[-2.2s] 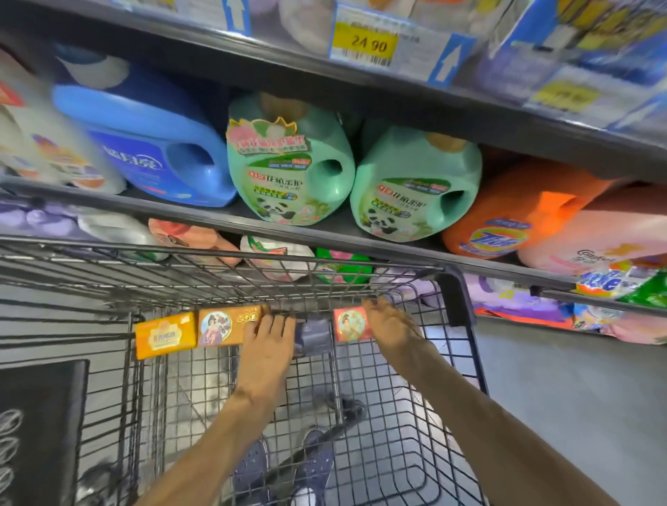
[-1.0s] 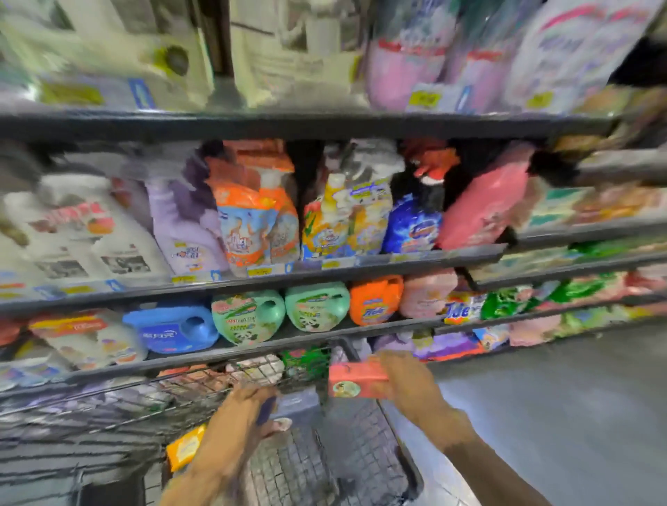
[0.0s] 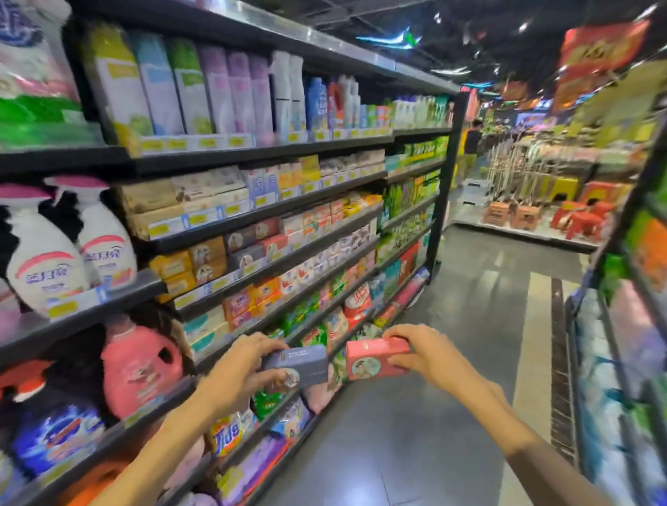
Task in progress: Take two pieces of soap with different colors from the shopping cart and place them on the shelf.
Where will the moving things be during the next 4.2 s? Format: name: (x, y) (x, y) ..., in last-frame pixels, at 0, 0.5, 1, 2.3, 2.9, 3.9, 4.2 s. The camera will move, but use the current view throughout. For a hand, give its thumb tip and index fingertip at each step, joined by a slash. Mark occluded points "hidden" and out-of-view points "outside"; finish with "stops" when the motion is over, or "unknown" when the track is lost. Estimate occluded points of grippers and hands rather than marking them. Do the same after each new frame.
dark blue soap box: (297, 367) (350, 275) (318, 240) (250, 244) stops
pink soap box: (377, 358) (409, 277) (361, 234) (286, 229) (274, 231) stops
left hand: (292, 372)/(289, 350) (348, 277)/(344, 265) (318, 239)/(311, 233) (243, 240)/(236, 232) (241, 247)/(238, 232) stops
right hand: (391, 362)/(385, 340) (420, 279)/(415, 264) (369, 235)/(363, 224) (292, 227)/(284, 217) (281, 228)/(275, 219) (288, 235)/(284, 229) (287, 235)/(286, 228)

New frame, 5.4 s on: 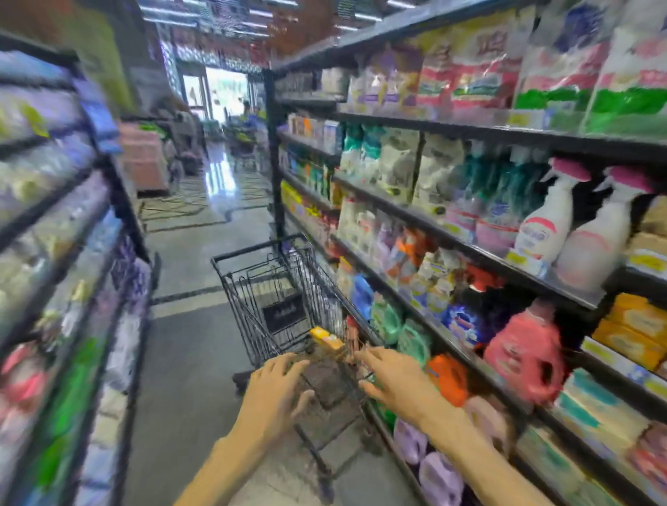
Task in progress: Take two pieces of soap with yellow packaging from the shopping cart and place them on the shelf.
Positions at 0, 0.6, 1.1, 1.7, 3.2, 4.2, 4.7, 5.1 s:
yellow soap box: (319, 334) (319, 334) (319, 334) (319, 334) (320, 331) (315, 324) (325, 295) (353, 274)
orange soap box with a portrait: (333, 343) (333, 343) (333, 343) (333, 343) (333, 341) (331, 339) (341, 312) (353, 296)
left hand: (311, 393)/(306, 367) (214, 316)/(211, 301) (259, 263)/(260, 253) (307, 281)/(313, 278) (314, 328)/(320, 325) (312, 321)/(318, 318) (319, 290)/(329, 287) (345, 268)/(355, 266)
right hand: (359, 382)/(358, 356) (240, 303)/(239, 283) (275, 261)/(279, 249) (324, 281)/(333, 278) (334, 343)/(345, 341) (330, 339)/(338, 341) (339, 314)/(347, 314) (346, 304)/(360, 299)

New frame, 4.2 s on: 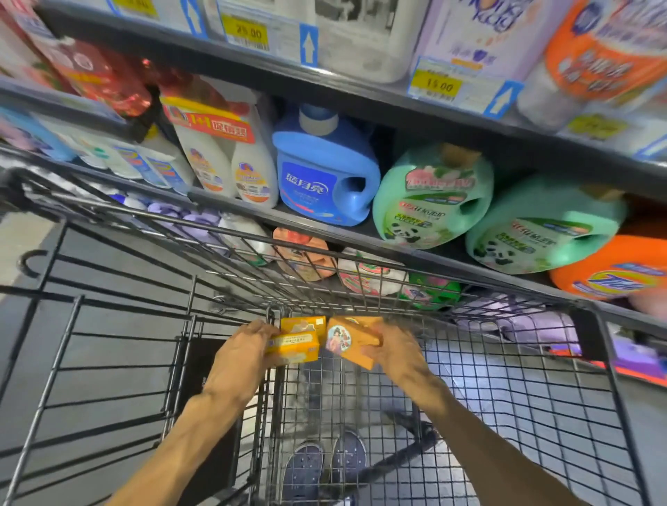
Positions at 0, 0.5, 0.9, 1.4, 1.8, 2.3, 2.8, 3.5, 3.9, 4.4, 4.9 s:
yellow soap box: (293, 347) (380, 373) hidden hidden hidden hidden hidden hidden hidden hidden hidden
orange soap box with a portrait: (353, 340) (528, 400) hidden hidden hidden hidden hidden hidden hidden hidden hidden
left hand: (287, 356)/(280, 326) (347, 379)/(352, 317) unknown
right hand: (362, 350)/(368, 330) (548, 420)/(545, 379) unknown

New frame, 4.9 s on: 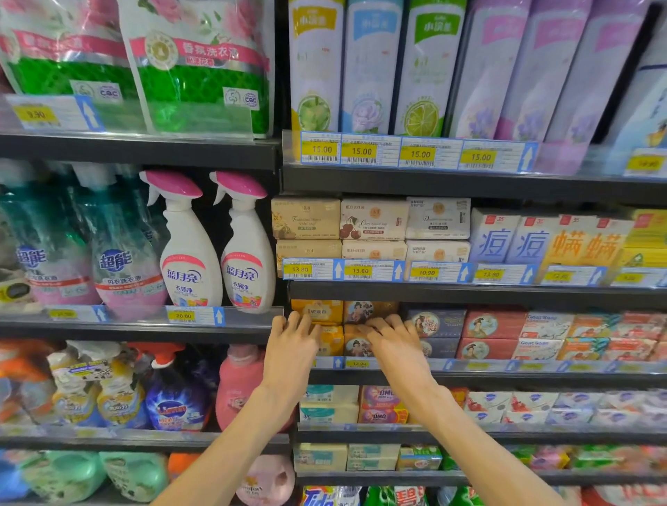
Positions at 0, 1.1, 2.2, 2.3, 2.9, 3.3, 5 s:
yellow soap box: (324, 340) (311, 346) stops
left hand: (291, 367)/(303, 343) (201, 502)/(199, 480) unknown
right hand: (385, 369)/(365, 335) (268, 444)/(263, 428) unknown

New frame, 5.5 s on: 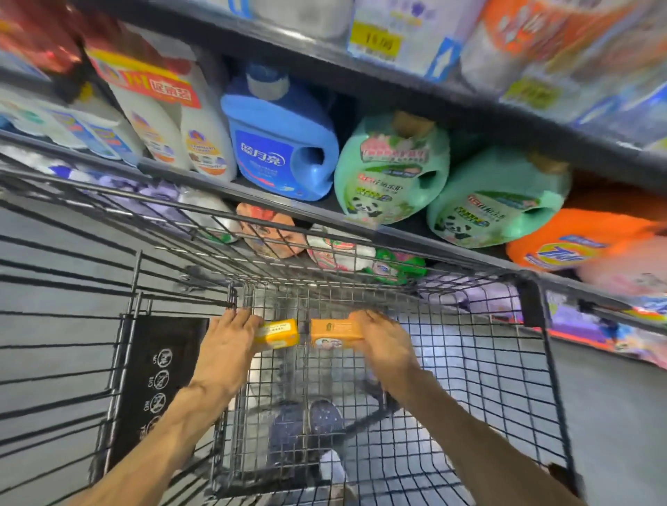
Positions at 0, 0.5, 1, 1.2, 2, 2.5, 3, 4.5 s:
yellow soap box: (277, 334) (448, 371) hidden hidden hidden hidden hidden hidden
orange soap box with a portrait: (338, 333) (653, 454) hidden hidden hidden hidden hidden hidden
left hand: (259, 356)/(258, 329) (389, 399)/(424, 356) unknown
right hand: (351, 339)/(348, 314) outside/(663, 418) unknown

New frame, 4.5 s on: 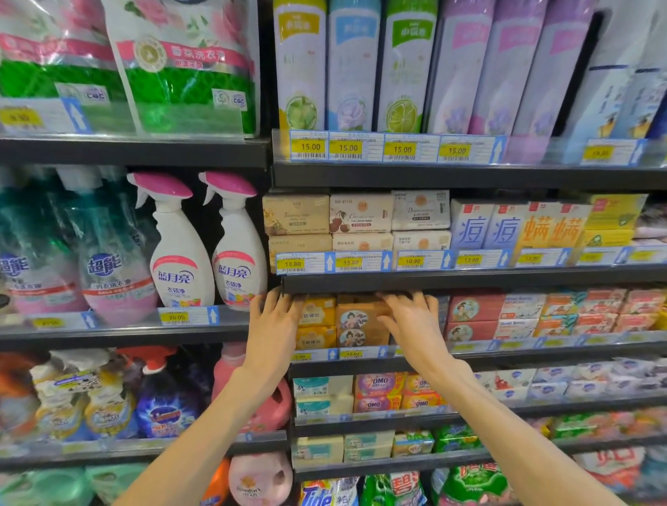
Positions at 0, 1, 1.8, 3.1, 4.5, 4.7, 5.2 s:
left hand: (294, 321)/(298, 298) (294, 326)/(300, 299) (301, 353)/(309, 321) (320, 367)/(312, 332) (313, 351)/(319, 329) (291, 323)/(297, 303) (284, 313)/(288, 296)
right hand: (381, 318)/(381, 296) (389, 318)/(387, 304) (372, 340)/(375, 312) (340, 350)/(354, 317) (339, 329)/(337, 308) (332, 317)/(338, 304) (332, 310)/(335, 299)

